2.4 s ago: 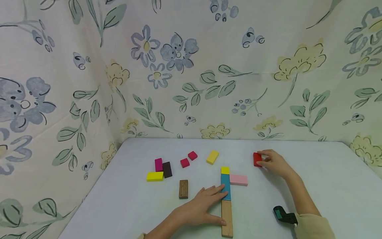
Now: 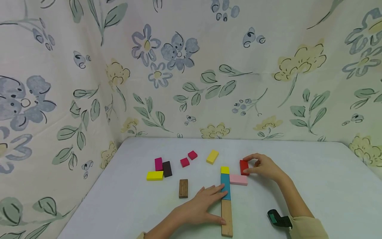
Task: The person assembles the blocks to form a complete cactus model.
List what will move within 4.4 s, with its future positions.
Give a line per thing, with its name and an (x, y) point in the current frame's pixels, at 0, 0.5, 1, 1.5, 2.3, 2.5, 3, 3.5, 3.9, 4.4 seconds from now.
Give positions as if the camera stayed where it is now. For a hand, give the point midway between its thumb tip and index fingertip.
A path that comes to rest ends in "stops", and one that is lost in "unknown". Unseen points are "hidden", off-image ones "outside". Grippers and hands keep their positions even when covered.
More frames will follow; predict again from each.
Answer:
right hand: (244, 167) (244, 168) (244, 169) (244, 169) (244, 169) (245, 168) (246, 164) (243, 158) (235, 157) (224, 156)

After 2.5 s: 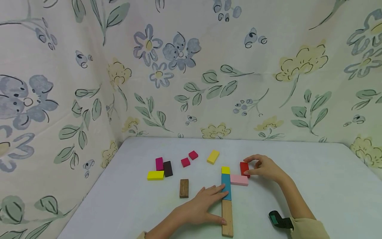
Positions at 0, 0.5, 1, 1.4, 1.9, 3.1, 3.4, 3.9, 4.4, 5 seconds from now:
pale yellow rectangular block: (213, 157) (213, 157) (213, 157) (213, 157) (213, 157) (213, 156) (214, 155) (219, 154) (224, 151) (231, 151)
right hand: (245, 169) (247, 164) (244, 159) (236, 157) (225, 156) (212, 158) (213, 157) (218, 155) (224, 152) (232, 152)

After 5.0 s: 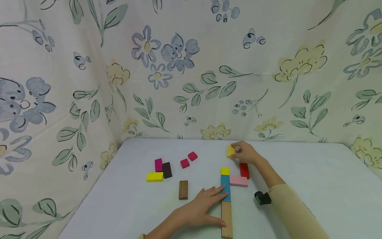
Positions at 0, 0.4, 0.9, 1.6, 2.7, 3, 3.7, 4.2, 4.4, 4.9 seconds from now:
pale yellow rectangular block: (230, 151) (236, 152) (242, 153) (242, 153) stops
right hand: (231, 153) (237, 153) (242, 155) (243, 153) (242, 156) (242, 156) (242, 157) (242, 157) (242, 155) (245, 151)

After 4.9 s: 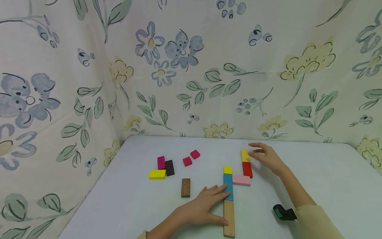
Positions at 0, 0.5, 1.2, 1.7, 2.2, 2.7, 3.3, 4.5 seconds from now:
left hand: (231, 208) (231, 208) (231, 208) (231, 208) (231, 208) (231, 208) (230, 203) (195, 182)
right hand: (249, 150) (250, 154) (247, 165) (245, 169) (244, 172) stops

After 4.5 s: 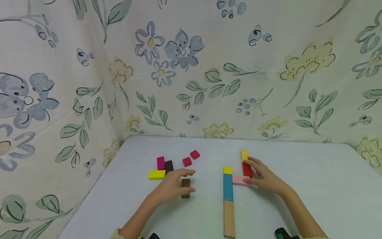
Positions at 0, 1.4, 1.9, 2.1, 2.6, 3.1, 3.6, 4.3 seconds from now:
brown wood-grain block: (186, 187) (186, 187) (187, 185) (189, 182) (197, 176) (208, 168) (215, 161) (223, 155)
left hand: (195, 182) (188, 189) (189, 186) (191, 184) (199, 178) (210, 169) (217, 161) (225, 155)

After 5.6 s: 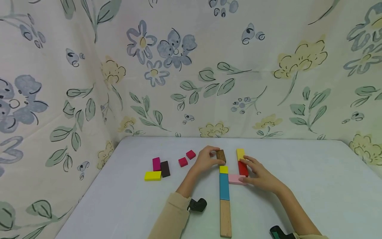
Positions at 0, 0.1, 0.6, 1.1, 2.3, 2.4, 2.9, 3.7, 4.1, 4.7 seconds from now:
left hand: (223, 156) (222, 156) (220, 155) (220, 155) (222, 157) (222, 157) (222, 158) (222, 158) (221, 157) (214, 151)

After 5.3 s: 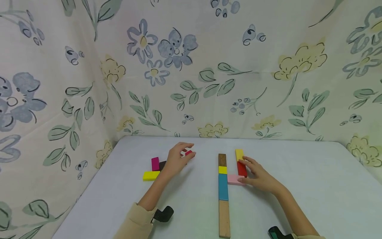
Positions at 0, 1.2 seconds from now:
left hand: (194, 150) (163, 167)

